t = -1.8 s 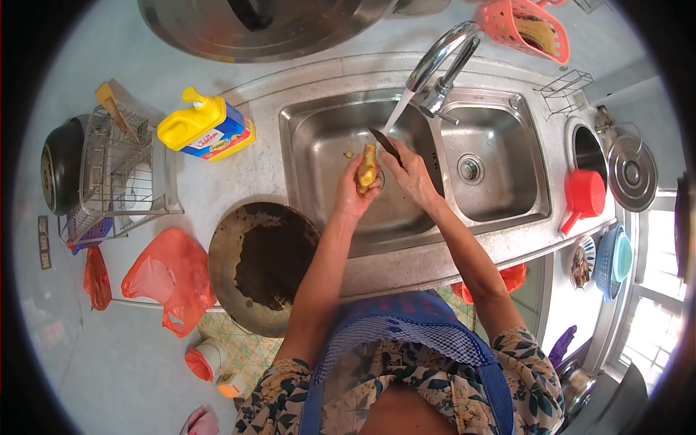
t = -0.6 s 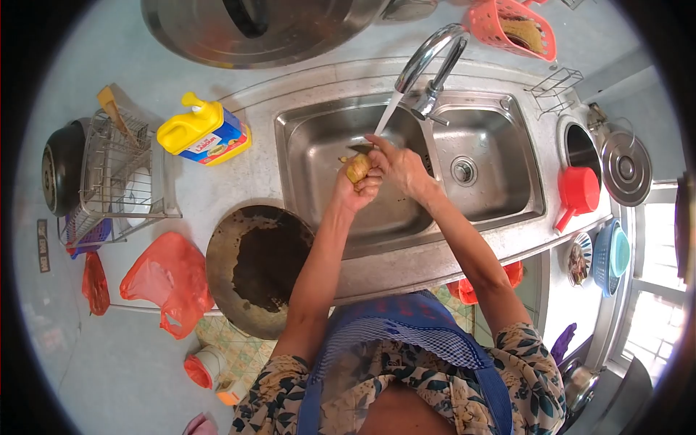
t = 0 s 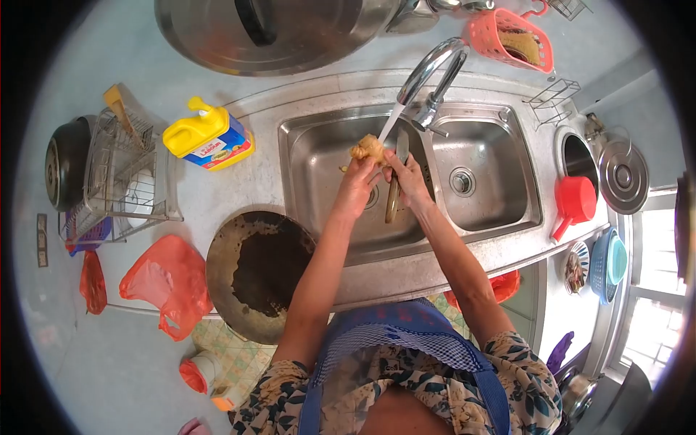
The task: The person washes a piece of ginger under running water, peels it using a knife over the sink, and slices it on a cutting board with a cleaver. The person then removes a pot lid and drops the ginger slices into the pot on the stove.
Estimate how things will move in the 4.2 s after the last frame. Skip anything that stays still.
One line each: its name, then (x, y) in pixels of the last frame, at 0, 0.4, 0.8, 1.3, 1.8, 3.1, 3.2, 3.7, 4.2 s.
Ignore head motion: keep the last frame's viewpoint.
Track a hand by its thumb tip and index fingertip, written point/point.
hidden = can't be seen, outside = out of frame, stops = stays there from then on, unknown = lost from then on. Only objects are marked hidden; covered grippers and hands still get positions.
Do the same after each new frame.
piece of ginger: (368, 150) (365, 168) (366, 166) (363, 172) (367, 176) (375, 179) (377, 182) (379, 169) (388, 171)
small wooden-handled knife: (397, 174) (382, 160) (405, 144) (405, 153) (398, 170) (397, 171) (397, 174) (387, 153) (395, 142)
left hand: (366, 156)/(372, 150) (358, 164)/(369, 155) (372, 169)/(373, 158) (361, 173)/(367, 166) (360, 180)/(376, 170) (365, 180)/(381, 169) (368, 182)/(385, 172) (366, 166)/(383, 168) (384, 171)/(390, 164)
right hand: (387, 153)/(387, 155) (390, 158)/(387, 149) (396, 154)/(394, 155) (407, 159)/(401, 156) (401, 176)/(389, 170) (399, 176)/(396, 172) (398, 178)/(393, 174) (391, 164)/(384, 146) (393, 154)/(388, 139)

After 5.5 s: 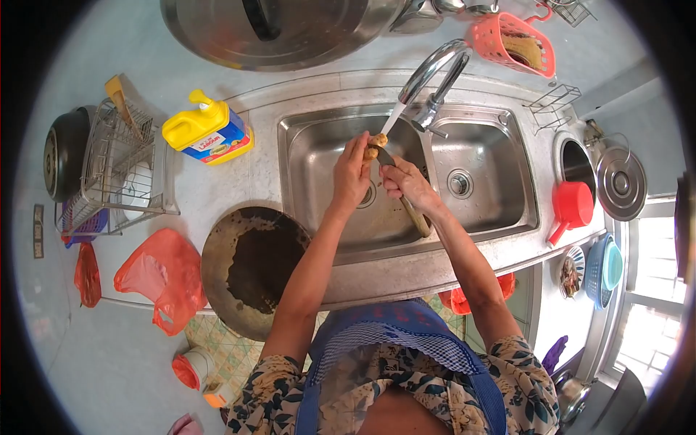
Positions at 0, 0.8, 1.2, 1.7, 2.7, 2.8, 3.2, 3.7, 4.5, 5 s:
small wooden-handled knife: (400, 187) (388, 162) (386, 153) (387, 151) (387, 154) (387, 154) (389, 158) (383, 156) (406, 158) (392, 165)
right hand: (383, 167)/(381, 172) (397, 170)/(393, 164) (395, 162)/(390, 154) (384, 158)/(383, 155) (391, 160)/(392, 158) (390, 162)/(392, 158) (389, 167)/(389, 166) (390, 166)/(388, 161) (398, 157)/(393, 150) (387, 167)/(391, 165)

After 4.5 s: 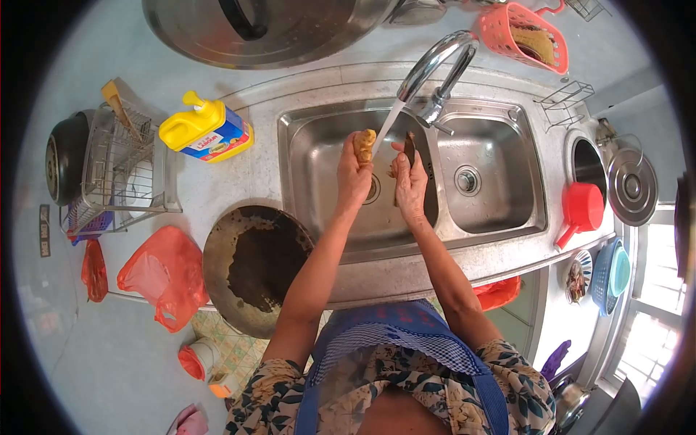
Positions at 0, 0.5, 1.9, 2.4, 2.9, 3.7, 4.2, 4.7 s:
piece of ginger: (364, 146) (366, 150) (363, 140) (357, 149) (366, 149) (354, 146) (382, 148) (384, 148)
small wooden-handled knife: (408, 158) (392, 165) (389, 155) (398, 154) (391, 150) (396, 148) (395, 146) (440, 185)
left hand: (368, 163)/(360, 134) (363, 165)/(361, 136) (361, 154)/(354, 129) (355, 160)/(356, 135) (360, 155)/(366, 135) (363, 152)/(349, 136) (388, 159)/(379, 137) (387, 150)/(389, 134)
right hand: (399, 157)/(394, 148) (386, 167)/(391, 165) (387, 161)/(382, 141) (400, 158)/(388, 149) (399, 153)/(384, 144) (396, 158)/(393, 144) (405, 153)/(407, 148) (410, 139)/(421, 141)

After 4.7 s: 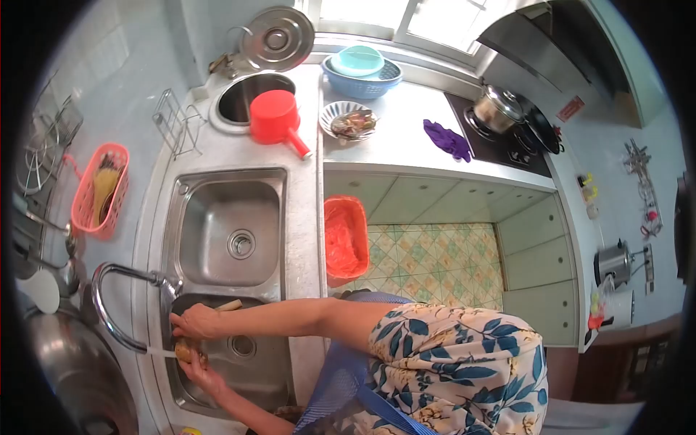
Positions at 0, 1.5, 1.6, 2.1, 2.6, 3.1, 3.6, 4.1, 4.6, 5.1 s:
piece of ginger: (189, 352) (184, 369) (182, 362) (182, 348) (194, 367) (197, 369) (199, 359) (198, 358) (193, 367) (190, 377)
small wooden-handled knife: (217, 310) (204, 356) (203, 355) (203, 343) (189, 353) (196, 356) (192, 337) (195, 336) (189, 334) (179, 363)
left hand: (189, 352)/(180, 343) (183, 374)/(183, 363) (183, 373)/(185, 362) (181, 360)/(181, 349) (180, 381)/(181, 366) (182, 380)/(182, 362) (189, 375)/(188, 360) (188, 366)/(188, 354) (186, 375)/(184, 362) (176, 385)/(177, 367)
right hand: (178, 337)/(181, 324) (178, 364)/(181, 361) (181, 361)/(184, 360) (183, 345)/(186, 342) (196, 352)/(192, 349) (202, 354)/(198, 351) (188, 342)/(185, 343) (179, 350)/(181, 349) (176, 339)/(180, 339) (184, 359)/(176, 360)

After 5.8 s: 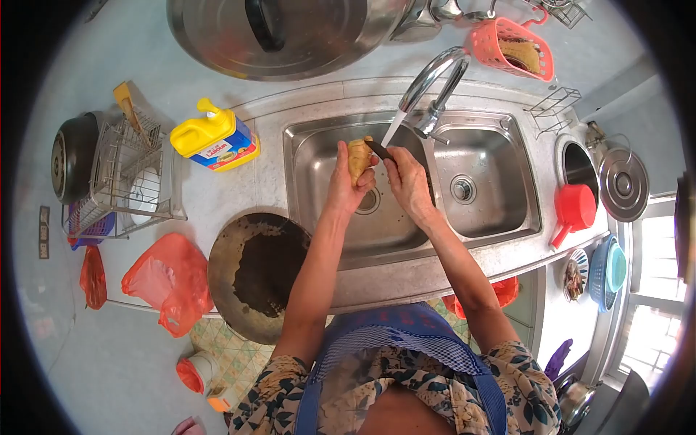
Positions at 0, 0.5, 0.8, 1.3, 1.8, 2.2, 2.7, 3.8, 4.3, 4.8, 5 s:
piece of ginger: (358, 158) (353, 164) (348, 166) (355, 161) (348, 156) (353, 159) (351, 170) (391, 166) (386, 172) (379, 152) (377, 153)
small wooden-handled knife: (381, 151) (381, 153) (409, 134) (390, 163) (396, 162) (369, 176) (402, 179) hidden hidden hidden hidden
left hand: (338, 143)/(369, 148) (331, 150)/(365, 155) (327, 151)/(364, 156) (338, 143)/(363, 144) (331, 146)/(349, 141) (334, 151)/(352, 147) (339, 161)/(355, 160) (390, 148)/(396, 153) (389, 155)/(392, 158) (366, 134)/(377, 137) (361, 134)/(365, 132)
right hand: (390, 162)/(388, 152) (396, 159)/(393, 149) (413, 144)/(414, 136) (398, 168)/(399, 159) (399, 169)/(401, 162) (381, 179)/(379, 171) (395, 145)/(391, 142) unknown

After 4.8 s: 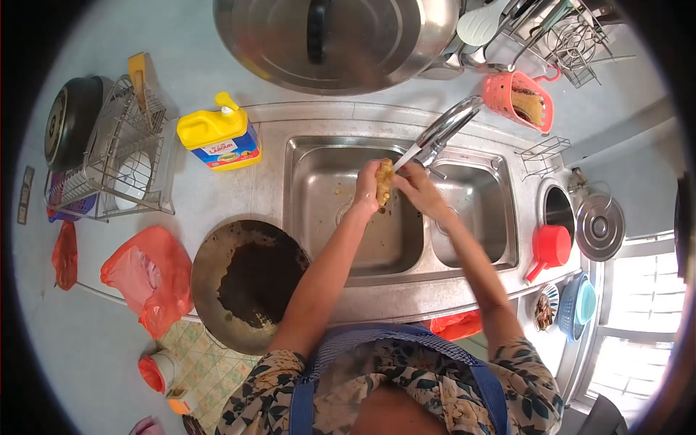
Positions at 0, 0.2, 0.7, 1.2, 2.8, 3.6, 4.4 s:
piece of ginger: (384, 179) (384, 180) (387, 192) (381, 182) (370, 188) (376, 209) hidden
left hand: (374, 160)/(384, 164) (374, 160)/(375, 158) (381, 173)/(380, 171) (371, 169)/(376, 168) (362, 177)/(374, 177) (371, 223)/(371, 206) (370, 234)/(369, 220)
right hand: (399, 175)/(401, 165) (389, 169)/(382, 158) (393, 176)/(384, 169) (395, 177)/(386, 169) unknown

